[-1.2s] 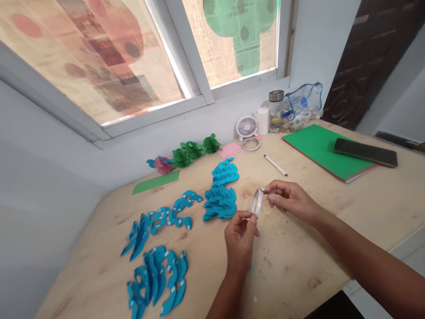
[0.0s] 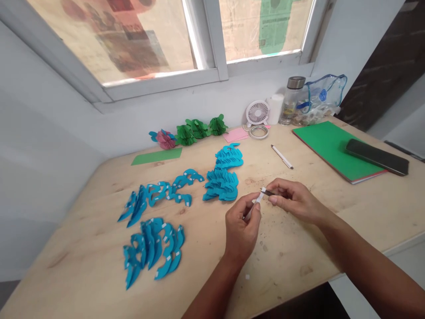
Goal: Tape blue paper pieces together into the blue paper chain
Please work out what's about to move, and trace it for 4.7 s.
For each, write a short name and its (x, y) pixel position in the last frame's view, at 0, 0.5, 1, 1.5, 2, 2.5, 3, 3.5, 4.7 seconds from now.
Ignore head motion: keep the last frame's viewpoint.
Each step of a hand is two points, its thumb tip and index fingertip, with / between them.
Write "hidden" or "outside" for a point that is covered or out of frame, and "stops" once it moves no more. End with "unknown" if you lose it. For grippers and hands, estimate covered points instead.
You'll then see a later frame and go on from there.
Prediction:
right hand: (268, 198)/(266, 199) (267, 199)/(265, 198) (267, 198)/(266, 198) (265, 199)/(264, 196) (264, 200)/(263, 199) (264, 199)/(264, 197) (264, 199)/(264, 194) (261, 202)/(262, 197) (261, 204)/(260, 200)

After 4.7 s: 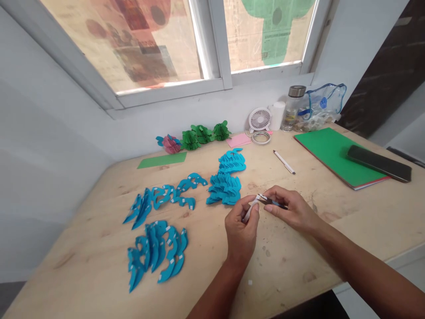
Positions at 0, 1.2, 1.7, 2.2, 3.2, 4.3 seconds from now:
thin roll of white tape: (250, 210) (251, 211) (251, 210) (254, 213) (256, 213) (260, 210)
left hand: (256, 205)/(256, 199) (258, 205)/(257, 203) (257, 206)/(257, 203) (261, 208)/(261, 205) (265, 209)/(268, 205) (259, 203)/(259, 202)
right hand: (264, 208)/(263, 204) (264, 207)/(266, 206) (265, 204)/(267, 203) (265, 206)/(265, 197) (269, 204)/(267, 194) (265, 206)/(264, 196)

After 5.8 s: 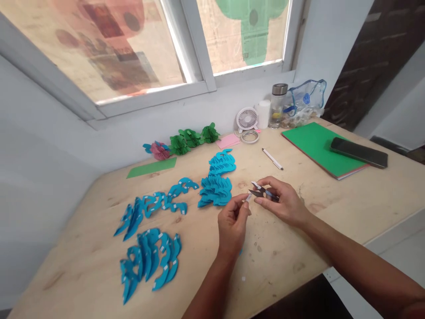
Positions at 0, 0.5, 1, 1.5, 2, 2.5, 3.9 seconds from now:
thin roll of white tape: (244, 204) (272, 182) (286, 184) (301, 186) stops
light blue thread snips: (268, 194) (323, 190) (345, 201) (301, 207) (254, 201) (250, 205) (251, 207)
left hand: (248, 205)/(250, 198) (290, 196)/(294, 180) unknown
right hand: (255, 200)/(256, 190) (308, 193)/(307, 184) (330, 201)/(329, 190) (294, 210)/(292, 200) (249, 205)/(242, 191) (245, 209)/(238, 195) (246, 205)/(243, 204)

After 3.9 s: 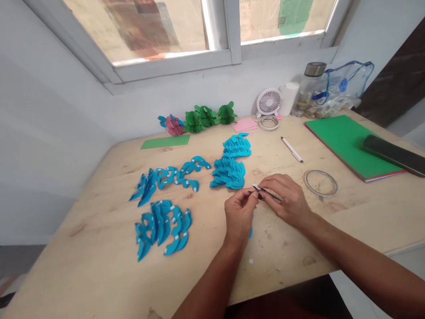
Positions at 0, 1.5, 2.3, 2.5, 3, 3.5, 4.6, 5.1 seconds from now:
light blue thread snips: (268, 195) (270, 199) (269, 199) (267, 199) (265, 198) (270, 200) (325, 212) (324, 210)
left hand: (258, 193)/(260, 196) (257, 193)/(259, 194) (258, 193)/(259, 193) (259, 194)/(260, 194) (260, 194)/(261, 196) (260, 194)/(261, 194) (320, 190)/(317, 178) (242, 220)/(244, 217)
right hand: (262, 192)/(259, 191) (266, 181)/(266, 186) (268, 186)/(265, 186) (266, 190)/(263, 190) (265, 190)/(263, 194) (271, 182)/(270, 185) (346, 184)/(344, 185) (298, 197)/(296, 199)

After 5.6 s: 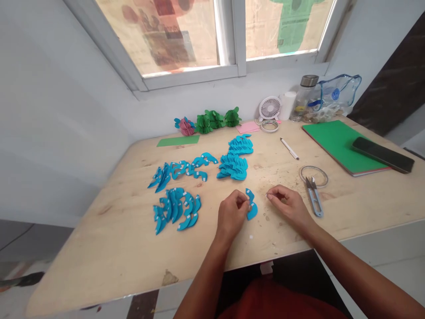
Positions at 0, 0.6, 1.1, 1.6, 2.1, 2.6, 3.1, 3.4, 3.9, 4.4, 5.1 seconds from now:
curved blue paper piece: (252, 205) (250, 183) (251, 171) (244, 170) (242, 173) (242, 172) (242, 173) (242, 173) (242, 172) (243, 173) (249, 171)
left hand: (247, 203)/(248, 204) (249, 180)/(245, 177) (252, 182)/(251, 188) (245, 180)/(247, 183) (243, 179)/(246, 183) (243, 179)/(245, 183) (241, 180)/(243, 183) (241, 180)/(244, 185) (241, 183)/(245, 187) (242, 183)/(248, 186) (245, 183)/(244, 186)
right hand: (268, 195)/(268, 199) (251, 170)/(256, 182) (251, 163)/(255, 173) (253, 171)/(256, 178) (249, 176)/(252, 181) (249, 178)/(249, 181) (250, 178)/(249, 181) (247, 180)/(247, 182) (246, 182)/(245, 186) (245, 184)/(245, 187) (249, 180)/(249, 184)

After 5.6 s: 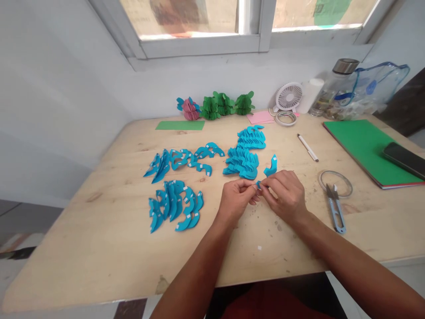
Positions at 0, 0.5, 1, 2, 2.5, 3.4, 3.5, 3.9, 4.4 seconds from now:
curved blue paper piece: (268, 173) (267, 173) (265, 172) (263, 172) (261, 173) (270, 172) (270, 171) (262, 178) (257, 180)
left hand: (259, 187)/(260, 190) (259, 187)/(261, 190) (258, 187)/(261, 191) (259, 187)/(262, 191) (258, 185)/(259, 190) (257, 180)/(257, 183) (258, 181)/(256, 176) (258, 182)/(254, 174) (261, 187)/(255, 181)
right hand: (264, 184)/(263, 190) (263, 185)/(263, 190) (261, 185)/(260, 189) (262, 186)/(259, 189) (261, 186)/(257, 188) (269, 175)/(269, 187) (268, 175)/(268, 186) (263, 183)/(267, 192) (264, 186)/(267, 196)

